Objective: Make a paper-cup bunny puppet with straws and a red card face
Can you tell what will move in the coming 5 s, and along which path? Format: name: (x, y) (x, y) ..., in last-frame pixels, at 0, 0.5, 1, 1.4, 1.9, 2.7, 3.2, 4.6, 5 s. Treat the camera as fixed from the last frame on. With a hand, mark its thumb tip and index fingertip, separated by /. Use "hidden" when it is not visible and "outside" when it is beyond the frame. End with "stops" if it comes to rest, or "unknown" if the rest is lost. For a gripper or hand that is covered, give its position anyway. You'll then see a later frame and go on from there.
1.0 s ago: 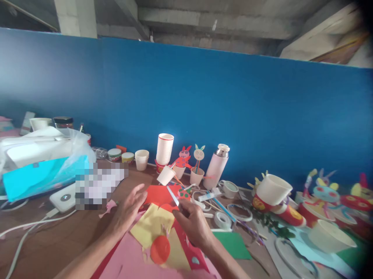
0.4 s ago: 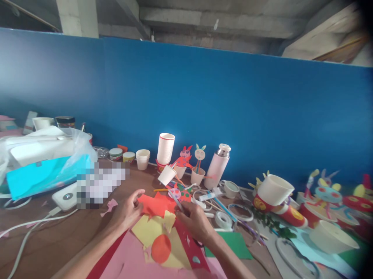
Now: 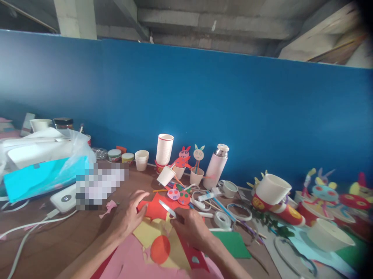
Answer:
scissors: (172, 212) (214, 189) (211, 194) (200, 200) (201, 201) (214, 195) (212, 192) (161, 233) (184, 200)
small white glue bottle: hidden hidden hidden hidden hidden hidden hidden (159, 245) (160, 233)
left hand: (145, 203)/(149, 196) (160, 231)/(164, 223) (159, 228)/(164, 222) (158, 220)/(162, 223) (159, 220)/(162, 225) (159, 222)/(163, 223) (158, 218)/(163, 222) (161, 244)/(162, 241) (158, 239)/(160, 241)
right hand: (177, 221)/(181, 226) (214, 193)/(218, 200) (212, 196)/(213, 202) (201, 203)/(203, 205) (208, 206)/(207, 207) (215, 197)/(217, 202) (217, 196)/(214, 193) (168, 231)/(165, 230) (184, 208)/(184, 215)

